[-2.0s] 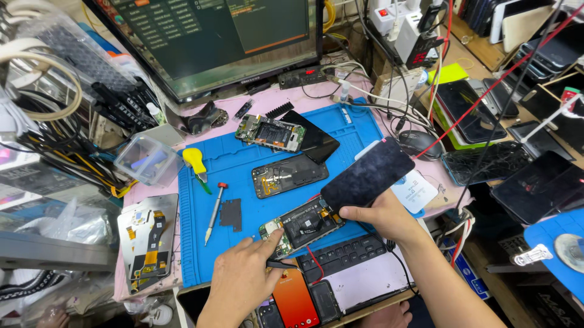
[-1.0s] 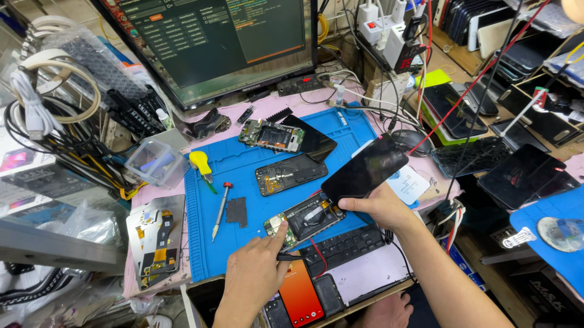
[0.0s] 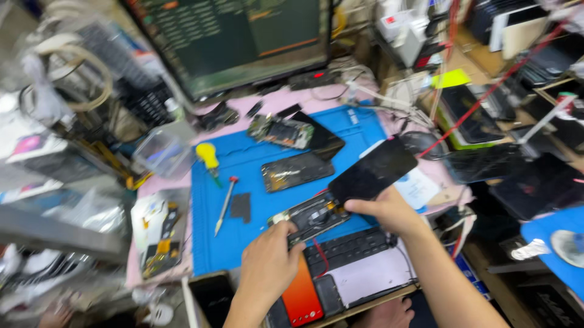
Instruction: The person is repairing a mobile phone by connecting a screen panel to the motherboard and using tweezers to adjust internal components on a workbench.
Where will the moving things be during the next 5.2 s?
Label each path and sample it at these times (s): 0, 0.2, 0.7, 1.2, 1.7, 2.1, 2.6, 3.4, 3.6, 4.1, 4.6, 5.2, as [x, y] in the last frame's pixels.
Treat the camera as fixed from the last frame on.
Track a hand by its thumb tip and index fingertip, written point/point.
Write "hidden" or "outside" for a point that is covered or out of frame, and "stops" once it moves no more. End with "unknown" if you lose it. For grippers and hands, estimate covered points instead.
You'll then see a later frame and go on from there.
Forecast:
black tweezers: [297, 240] [302, 236] [302, 230] [302, 231] [301, 230] [302, 229] [302, 230] [302, 230] [302, 230] [302, 231] [299, 229] [277, 216]
left hand: [303, 244]/[292, 230] [303, 246]/[292, 233] [302, 243]/[290, 233] [302, 246]/[288, 233] [300, 244]/[287, 232] [302, 245]/[288, 233] [301, 245]/[287, 233] [300, 244]/[287, 234] [301, 244]/[286, 234] [302, 246]/[287, 234] [300, 244]/[286, 233] [284, 220]/[277, 211]

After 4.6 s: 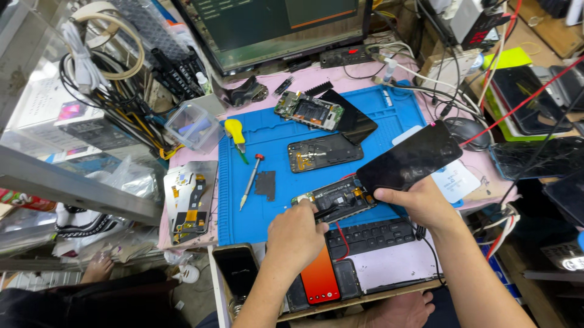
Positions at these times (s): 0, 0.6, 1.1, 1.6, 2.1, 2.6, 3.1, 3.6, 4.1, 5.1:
black phone screen panel: [410, 159] [408, 159] [408, 161] [408, 161] [407, 161] [364, 170] [358, 165] [348, 166] [348, 163] [327, 161]
black tweezers: [325, 211] [304, 196] [304, 188] [305, 194] [285, 205] [297, 183] [308, 163] [303, 162] [303, 159] [287, 161]
left hand: [325, 226]/[311, 213] [310, 201]/[304, 191] [310, 200]/[302, 190] [312, 199]/[303, 191] [297, 197]/[303, 177] [378, 206]/[350, 148] [333, 167]/[338, 160] [330, 167]/[335, 160] [332, 163]/[335, 157] [314, 162]/[315, 153]
right hand: [379, 195]/[380, 163] [378, 195]/[382, 159] [377, 196]/[379, 163] [378, 196]/[380, 161] [377, 191]/[380, 159] [352, 198]/[350, 172] [366, 208]/[368, 189] [380, 198]/[371, 186] [378, 194]/[376, 184] [380, 192]/[373, 185]

